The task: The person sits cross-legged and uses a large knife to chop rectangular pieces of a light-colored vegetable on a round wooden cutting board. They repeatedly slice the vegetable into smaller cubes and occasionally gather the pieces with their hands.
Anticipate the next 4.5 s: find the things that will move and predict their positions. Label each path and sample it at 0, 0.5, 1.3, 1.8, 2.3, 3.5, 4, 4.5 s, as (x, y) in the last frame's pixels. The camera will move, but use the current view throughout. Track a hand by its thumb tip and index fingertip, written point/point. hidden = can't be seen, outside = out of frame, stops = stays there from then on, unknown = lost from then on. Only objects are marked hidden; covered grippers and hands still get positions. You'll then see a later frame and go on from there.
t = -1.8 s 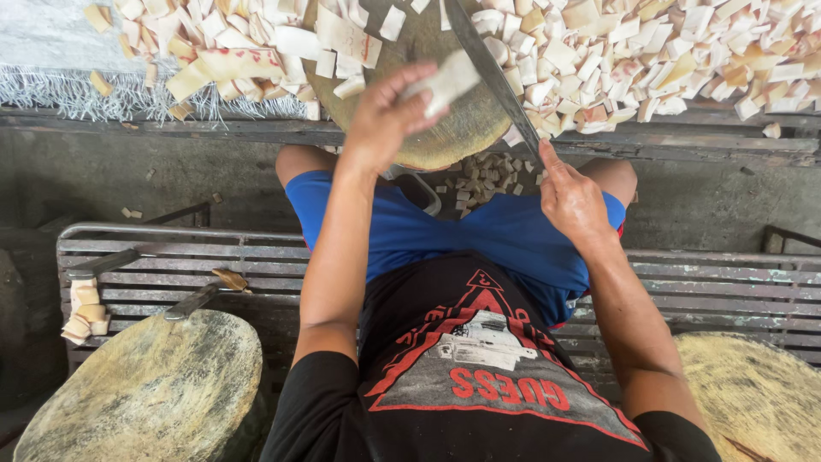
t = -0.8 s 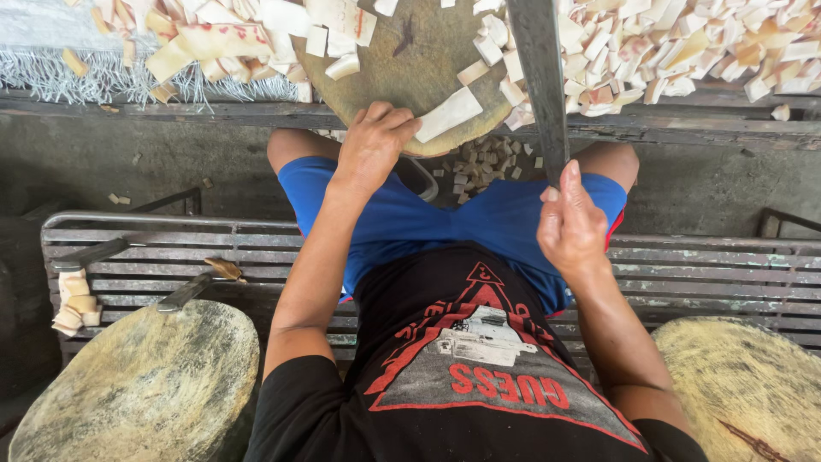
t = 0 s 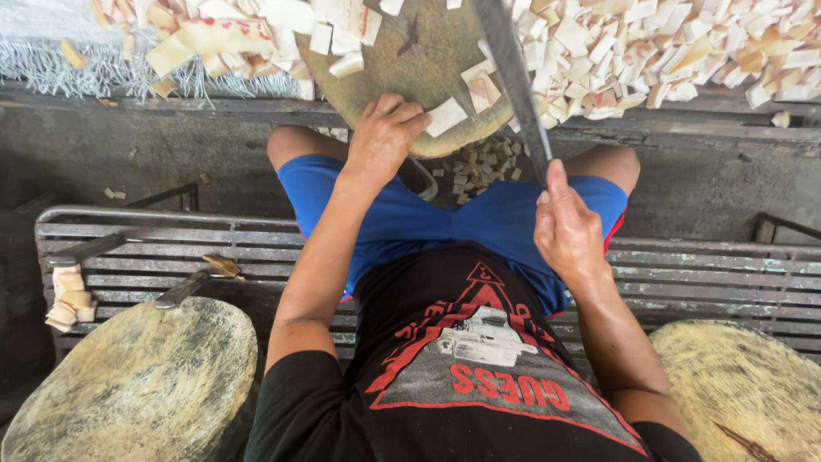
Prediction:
large machete knife: (518, 87) (521, 92) (488, 101) (515, 82) (495, 93) (532, 70) (516, 93) (458, 110)
pale vegetable strip: (349, 17) (349, 17) (351, 3) (475, 105) (468, 111) (442, 119) (434, 126) (429, 130)
left hand: (411, 133)/(425, 119) (424, 129)/(419, 119) (345, 25)/outside (456, 127)/(454, 90) (447, 139)/(442, 113) (426, 157)/(422, 130) (426, 151)/(422, 135) (377, 108)/(370, 93)
right hand: (548, 199)/(560, 163) (545, 205)/(560, 173) (531, 188)/(531, 152) (541, 176)/(555, 132) (536, 193)/(535, 154) (551, 190)/(568, 149) (536, 202)/(552, 168) (523, 218)/(526, 180)

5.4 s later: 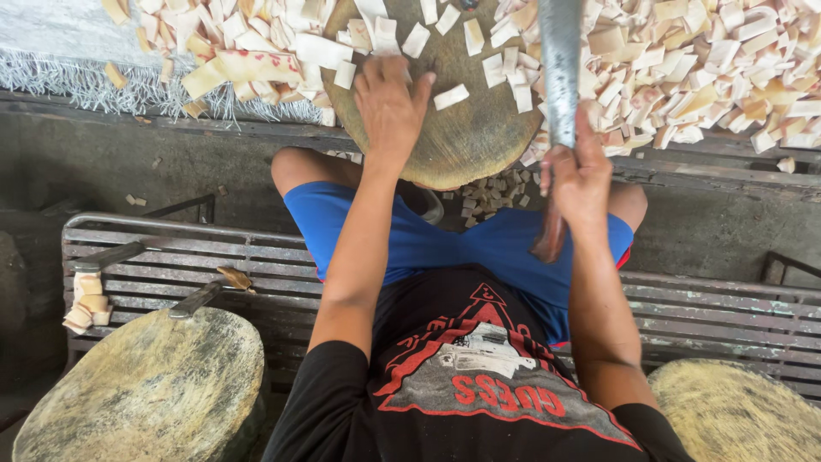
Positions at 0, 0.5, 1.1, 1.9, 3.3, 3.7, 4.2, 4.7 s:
large machete knife: (561, 83) (529, 108) (534, 105) (554, 126) (505, 135) (483, 151) (516, 111) (446, 65)
pale vegetable strip: (381, 32) (391, 42) (481, 150) (473, 160) (456, 167) (453, 167) hidden hidden
left hand: (434, 78)/(403, 59) (391, 38)/(374, 9) (462, 153)/(464, 131) (445, 182)/(445, 150) (444, 187)/(445, 170) (445, 187)/(444, 172) (459, 176)/(459, 167) (350, 110)/(347, 61)
right hand: (560, 148)/(578, 100) (538, 194)/(551, 152) (565, 208)/(573, 168) (567, 241)/(583, 208) (546, 248)/(553, 214) (538, 251)/(535, 213) (565, 199)/(560, 172) (458, 113)/(465, 64)

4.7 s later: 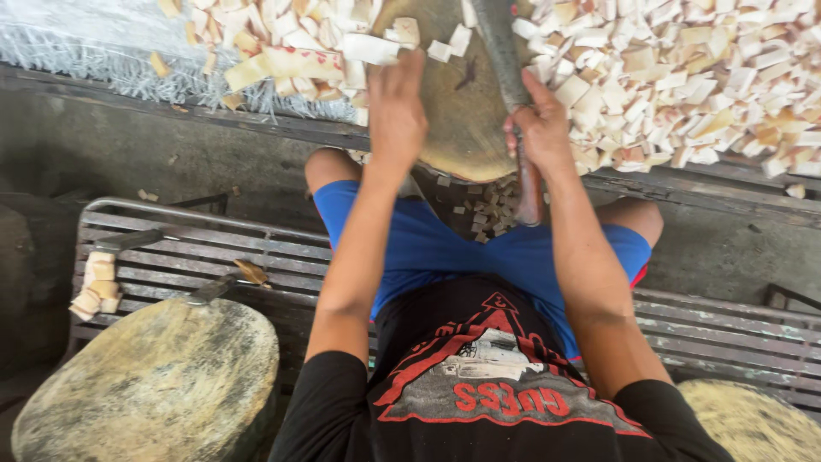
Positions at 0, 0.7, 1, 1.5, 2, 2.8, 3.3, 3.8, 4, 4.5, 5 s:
large machete knife: (505, 64) (527, 54) (513, 51) (524, 71) (549, 117) (500, 132) (502, 151) (515, 138) (553, 93) (502, 69) (518, 73)
pale vegetable strip: (369, 49) (392, 43) (481, 125) (488, 143) (499, 149) (491, 146) (486, 154) hidden hidden hidden hidden
left hand: (408, 101)/(414, 54) (394, 58)/(384, 44) (485, 126)/(483, 95) (479, 166)/(486, 137) (483, 175)/(489, 150) (487, 171)/(488, 150) (482, 181)/(485, 156) (441, 155)/(439, 140) (444, 124)/(447, 101) (230, 5)/outside outside
right hand: (513, 110)/(522, 65) (529, 107)/(544, 61) (524, 112)/(538, 63) (541, 141)/(549, 98) (578, 223)/(595, 187) (553, 239)/(554, 201) (556, 245)/(553, 205) (562, 226)/(565, 193) (566, 170)/(575, 129) (495, 104)/(502, 64) (490, 96)/(502, 63)

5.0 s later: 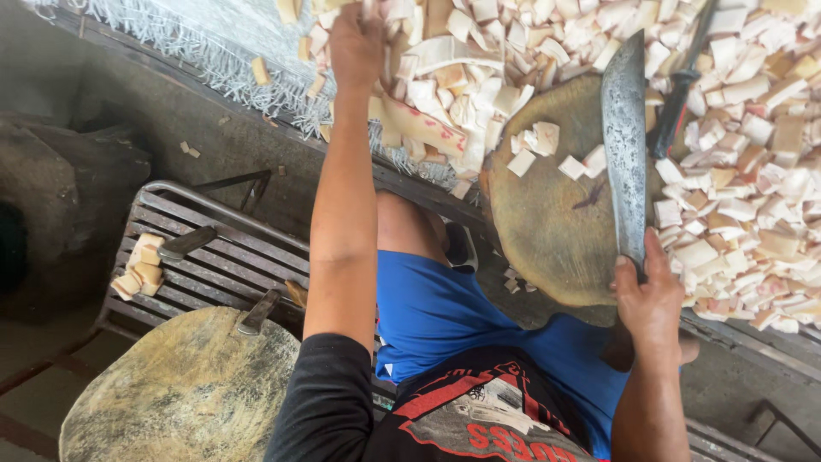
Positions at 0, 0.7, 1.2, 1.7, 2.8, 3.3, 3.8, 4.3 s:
large machete knife: (627, 193) (628, 187) (628, 187) (628, 187) (628, 187) (628, 187) (630, 189) (694, 275)
bunch of pale vegetable strips: hidden (364, 104) (392, 126) (402, 82) (553, 138) (556, 178) (576, 214) (576, 214)
left hand: (374, 18)/(362, 8) (379, 136)/(374, 106) (405, 136)/(399, 120) (412, 108)/(411, 84) (411, 68)/(402, 62) (559, 123)/(554, 96) (596, 239)/(611, 220) (597, 269)/(601, 246)
right hand: (628, 258)/(653, 230) (437, 28)/(423, 13) (423, 124)/(433, 97) (421, 116)/(439, 79) (454, 56)/(463, 33) (587, 179)/(615, 154) (674, 317)/(703, 300) (705, 398)/(718, 386)

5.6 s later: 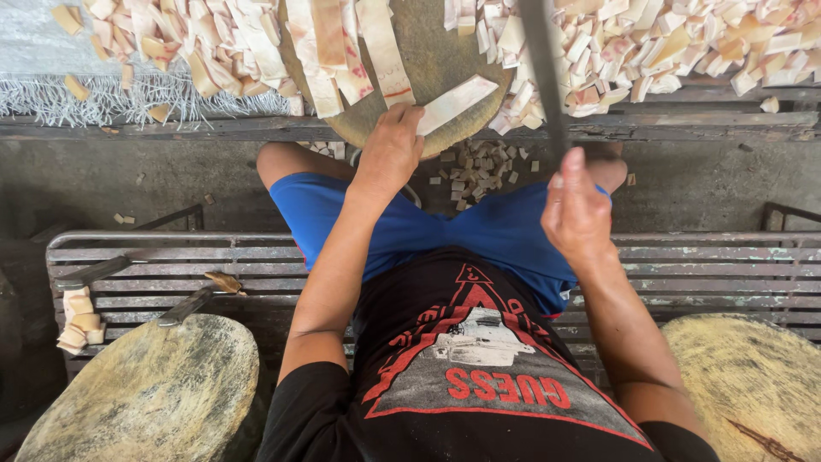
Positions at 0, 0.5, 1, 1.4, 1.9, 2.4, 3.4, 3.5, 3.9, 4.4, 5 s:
large machete knife: (546, 77) (517, 82) (547, 89) (514, 88) (486, 94) (477, 95) (474, 101) (494, 90) (481, 124) (495, 78) (510, 87)
pale vegetable strip: (454, 104) (459, 105) (479, 90) (473, 96) (453, 115) (454, 113) (448, 117) (448, 117) hidden hidden hidden
pale vegetable strip: (385, 54) (385, 54) (385, 54) (385, 54) (385, 54) (385, 54) (385, 54) (385, 54) (381, 33) (435, 111) (436, 121)
left hand: (417, 140)/(420, 109) (431, 135)/(432, 107) (484, 120)/(458, 64) (449, 125)/(451, 99) (437, 142)/(435, 114) (449, 137)/(443, 113) (438, 137)/(427, 108) (424, 131)/(409, 95) (383, 80)/(376, 46) (405, 123)/(398, 95) (404, 158)/(399, 129)
right hand: (558, 180)/(569, 144) (544, 194)/(550, 155) (564, 186)/(580, 145) (545, 186)/(556, 146) (542, 194)/(543, 153) (532, 199)/(528, 159) (528, 206)/(529, 165) (537, 206)/(543, 164) (530, 217)/(530, 180) (537, 177)/(538, 136) (538, 197)/(546, 162)

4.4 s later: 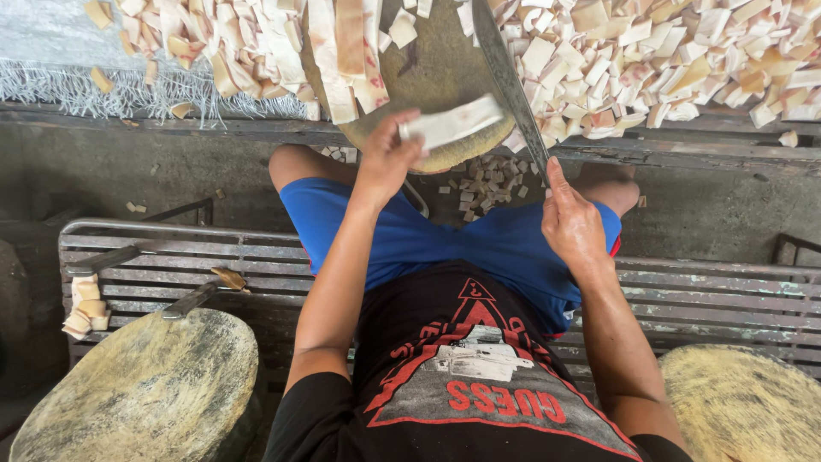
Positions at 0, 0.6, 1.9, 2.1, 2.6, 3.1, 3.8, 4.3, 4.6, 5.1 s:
large machete knife: (513, 92) (531, 102) (531, 90) (495, 117) (505, 115) (457, 136) (483, 114) (491, 90) (520, 91) (545, 101)
pale vegetable strip: (452, 123) (455, 134) (455, 128) (458, 125) (452, 130) (439, 136) hidden hidden hidden hidden
tan-skinned vegetable strip: (350, 35) (350, 35) (350, 35) (350, 35) (350, 35) (350, 27) (353, 31) (446, 133) (459, 131) (459, 131)
left hand: (422, 136)/(417, 108) (419, 170)/(416, 141) (439, 157)/(437, 134) (442, 155)/(440, 133) (444, 154)/(437, 132) (380, 96)/(364, 56) (345, 48)/(344, 13) (429, 161)/(426, 127) (437, 160)/(442, 122) (435, 158)/(436, 133)
right hand: (551, 196)/(555, 156) (552, 217)/(562, 184) (557, 210)/(569, 171) (530, 220)/(532, 184) (529, 226)/(535, 192) (523, 246)/(520, 204) (534, 211)/(530, 173) (537, 189)/(537, 148) (550, 204)/(562, 169) (556, 215)/(573, 181)

